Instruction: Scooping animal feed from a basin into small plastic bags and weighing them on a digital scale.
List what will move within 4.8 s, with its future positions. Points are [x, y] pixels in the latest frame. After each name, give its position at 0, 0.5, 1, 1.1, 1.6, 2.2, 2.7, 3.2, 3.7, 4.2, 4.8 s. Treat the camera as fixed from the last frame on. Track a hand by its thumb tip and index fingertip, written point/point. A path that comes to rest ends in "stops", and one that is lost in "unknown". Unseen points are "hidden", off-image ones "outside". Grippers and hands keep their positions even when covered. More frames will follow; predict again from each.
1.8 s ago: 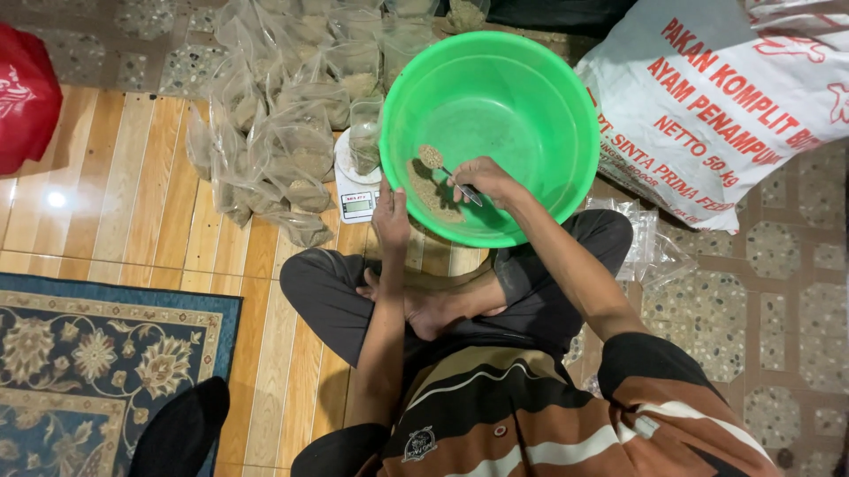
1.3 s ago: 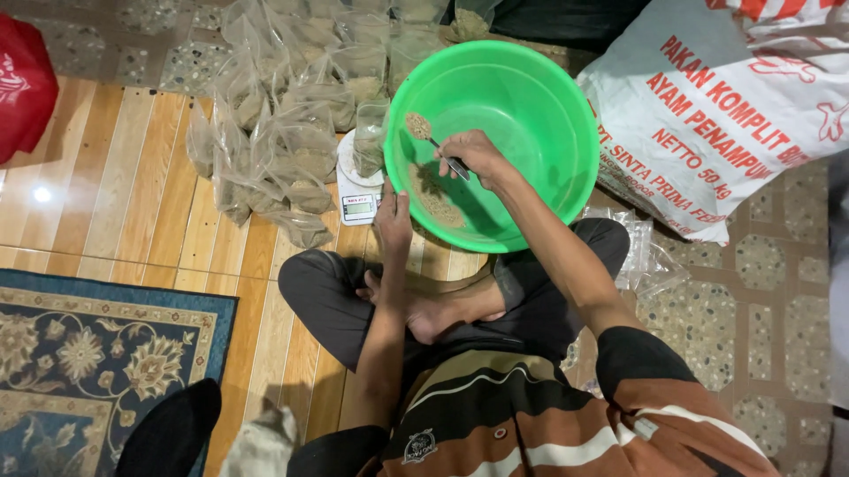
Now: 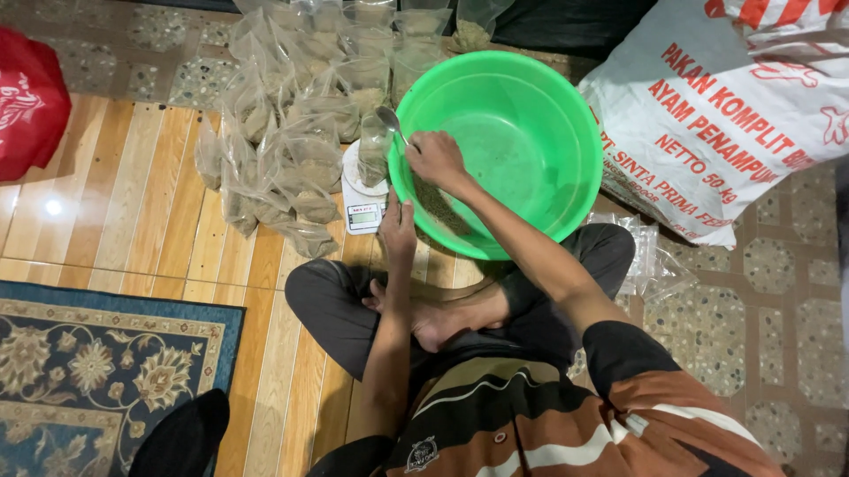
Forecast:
metal spoon: [401, 134] [465, 191] [439, 209] [439, 209] [448, 185] [421, 135] [402, 136] [422, 132] [481, 172] [459, 191] [489, 219]
small clear plastic bag of feed: [373, 151] [373, 151] [373, 151] [373, 151] [373, 151] [373, 151] [373, 151] [373, 151] [389, 138] [397, 134] [397, 134]
left hand: [408, 201]/[394, 186] [409, 202]/[395, 186] [406, 203]/[391, 187] [406, 202]/[391, 186] [407, 200]/[393, 183] [409, 201]/[394, 185] [408, 200]/[393, 186] [390, 172]/[353, 160] [379, 146]/[368, 137] [404, 176]/[391, 167] [420, 182]/[401, 166]
right hand: [409, 150]/[416, 155] [473, 196]/[472, 207] [439, 213]/[435, 220] [441, 211]/[437, 220] [453, 190]/[449, 194] [427, 142]/[424, 145] [404, 143]/[410, 156] [429, 151]/[431, 161] [489, 179]/[487, 191] [478, 200]/[476, 201] [494, 219]/[488, 226]

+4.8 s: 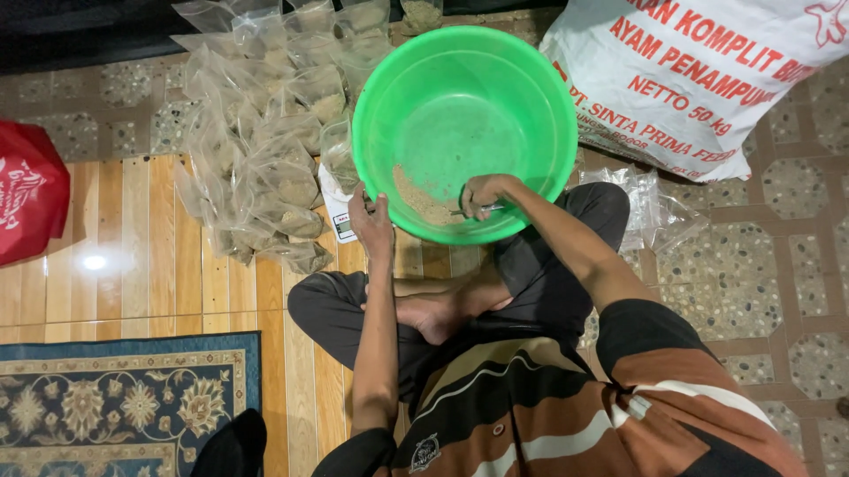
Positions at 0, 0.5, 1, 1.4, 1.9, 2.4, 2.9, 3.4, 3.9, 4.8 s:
metal spoon: [471, 211] [439, 188] [395, 134] [370, 135] [355, 139] [387, 113] [430, 152] [447, 196] [449, 205] [421, 166]
left hand: [383, 194]/[362, 182] [344, 184]/[326, 171] [328, 167]/[317, 157] [328, 166]/[321, 160] [327, 167]/[326, 163] [297, 152]/[303, 156] [316, 161]/[318, 165] [329, 158]/[325, 150] [318, 144]/[313, 142] [290, 150]/[304, 151]
right hand: [475, 210]/[471, 217] [453, 188]/[451, 194] [407, 135]/[408, 143] [378, 139]/[381, 144] [387, 150]/[382, 146] [402, 128]/[400, 129] [443, 164]/[439, 162] [458, 195]/[457, 195] [465, 202]/[457, 205] [433, 170]/[428, 172]

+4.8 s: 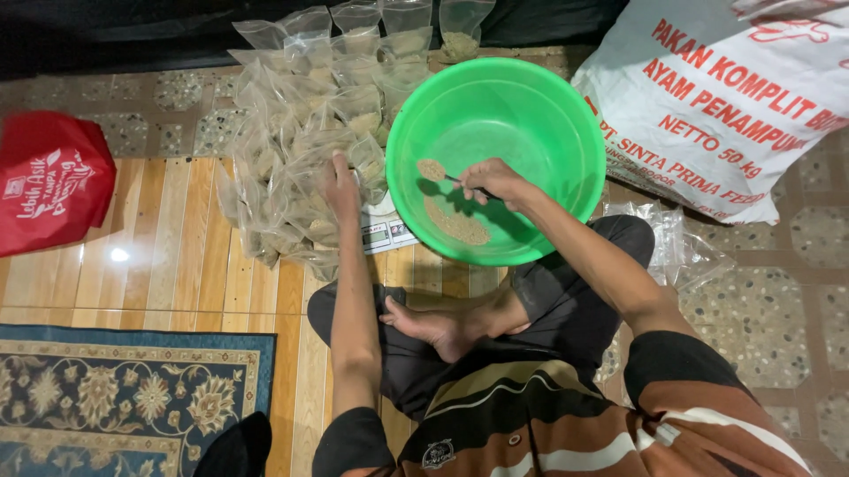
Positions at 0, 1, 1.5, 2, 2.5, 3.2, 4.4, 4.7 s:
metal spoon: [454, 180] [392, 156] [392, 161] [484, 188] [461, 199] [492, 238] [426, 163] [404, 157]
left hand: [336, 157]/[347, 160] [388, 236]/[384, 241] [391, 238]/[385, 244] [391, 236]/[382, 249] [395, 241]/[382, 250] [387, 243]/[381, 249] [394, 236]/[380, 241] [397, 236]/[382, 241]
right hand: [465, 185]/[460, 187] [402, 160]/[404, 169] [409, 171]/[402, 167] [494, 198]/[491, 203] [476, 209]/[471, 206] [502, 239]/[497, 245] [437, 165]/[431, 162] [412, 158]/[409, 154]

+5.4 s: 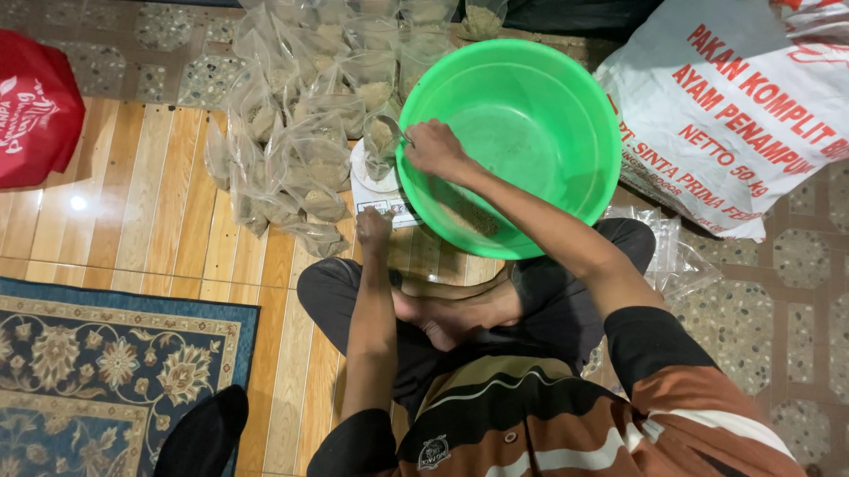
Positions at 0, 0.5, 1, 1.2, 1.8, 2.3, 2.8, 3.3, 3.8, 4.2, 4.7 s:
metal spoon: [402, 136] [456, 154] [474, 196] [498, 217] [487, 216] [469, 162] [426, 131] [405, 131] [441, 134] [463, 170] [492, 203]
right hand: [411, 149]/[420, 153] [468, 160]/[466, 165] [494, 203]/[492, 200] [514, 219]/[513, 218] [503, 217]/[492, 220] [484, 166]/[476, 164] [437, 136]/[431, 132] [415, 144]/[421, 146] [459, 147]/[455, 141] [476, 188]/[475, 177] [518, 202]/[510, 198]

